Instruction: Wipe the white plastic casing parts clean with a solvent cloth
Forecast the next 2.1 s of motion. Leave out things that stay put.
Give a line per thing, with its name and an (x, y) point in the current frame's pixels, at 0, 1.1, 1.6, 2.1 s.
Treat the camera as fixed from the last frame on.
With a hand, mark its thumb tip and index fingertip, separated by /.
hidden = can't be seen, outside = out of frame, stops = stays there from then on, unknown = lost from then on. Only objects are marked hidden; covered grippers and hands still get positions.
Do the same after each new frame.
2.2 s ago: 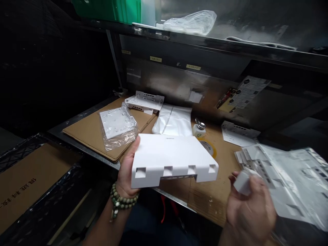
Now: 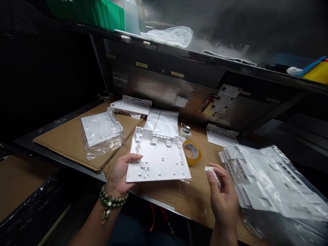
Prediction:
white plastic casing: (158, 157) (143, 159) (136, 170) hidden
small white cloth: (212, 175) (191, 175) (191, 168) (191, 152)
left hand: (146, 159)/(149, 144) (127, 151)/(145, 131) (110, 170)/(116, 152) unknown
right hand: (204, 174)/(204, 171) (199, 178)/(199, 173) (197, 168)/(195, 164) (204, 152)/(202, 150)

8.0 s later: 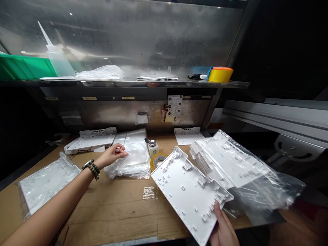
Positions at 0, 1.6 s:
white plastic casing: (191, 193) (117, 204)
left hand: (128, 154)/(124, 151) (140, 170)/(135, 171)
right hand: (215, 201)/(210, 198) (153, 174)/(144, 174)

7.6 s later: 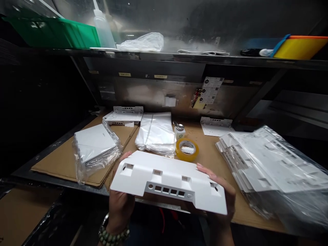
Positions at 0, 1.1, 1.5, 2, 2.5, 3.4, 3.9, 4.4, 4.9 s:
white plastic casing: (168, 181) (156, 177) (154, 179) (156, 179) (136, 154) (146, 153) (145, 150) (147, 150) (148, 152)
small white cloth: (188, 150) (188, 150) (188, 150) (188, 150) (184, 145) (187, 125) (183, 125) (154, 155) (155, 157)
left hand: (138, 178)/(126, 154) (123, 155)/(140, 154) (144, 182)/(143, 178) (140, 185)/(144, 181) (133, 164)/(130, 158) (142, 165)/(144, 156) (142, 162)/(145, 156) (144, 163)/(148, 154) (147, 165)/(150, 155)
right hand: (208, 195)/(212, 180) (207, 195)/(201, 182) (201, 188)/(197, 178) (200, 186)/(196, 177) (182, 148)/(185, 148) (182, 124)/(187, 122) (183, 124)/(181, 125) (152, 158)/(149, 153) (155, 154)/(152, 152)

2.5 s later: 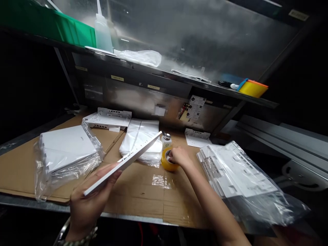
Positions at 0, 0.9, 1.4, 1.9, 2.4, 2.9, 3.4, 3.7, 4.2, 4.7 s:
white plastic casing: (125, 163) (133, 162) (133, 159) (135, 159) (136, 161) (137, 158) (138, 158) (135, 161) (137, 162) (135, 164)
small white cloth: (170, 154) (174, 135) (170, 135) (143, 164) (143, 166) (156, 148) (156, 148) (187, 140) (176, 157) (143, 188)
left hand: (120, 174)/(119, 167) (128, 174)/(131, 165) (129, 171)/(132, 164) (130, 173)/(136, 163) (133, 174)/(138, 164) (134, 172)/(138, 163) (134, 172)/(139, 163) (130, 171)/(127, 164) (115, 174)/(106, 146) (120, 166)/(123, 153)
right hand: (168, 157)/(170, 157) (169, 134)/(174, 132) (170, 134)/(169, 135) (140, 167)/(139, 162) (144, 163)/(141, 161) (153, 150)/(149, 150) (154, 148)/(152, 148) (183, 137)/(183, 137) (176, 160)/(175, 156) (146, 192)/(142, 185)

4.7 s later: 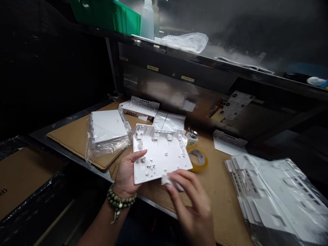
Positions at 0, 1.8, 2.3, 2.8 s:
white plastic casing: (160, 154) (134, 160) (143, 173) hidden
small white cloth: (169, 180) (192, 175) (217, 156) (209, 151)
left hand: (148, 153)/(150, 141) (110, 152)/(114, 148) (118, 169)/(125, 155) unknown
right hand: (172, 186)/(169, 178) (194, 176)/(192, 171) (208, 156)/(204, 152) (202, 156)/(201, 151)

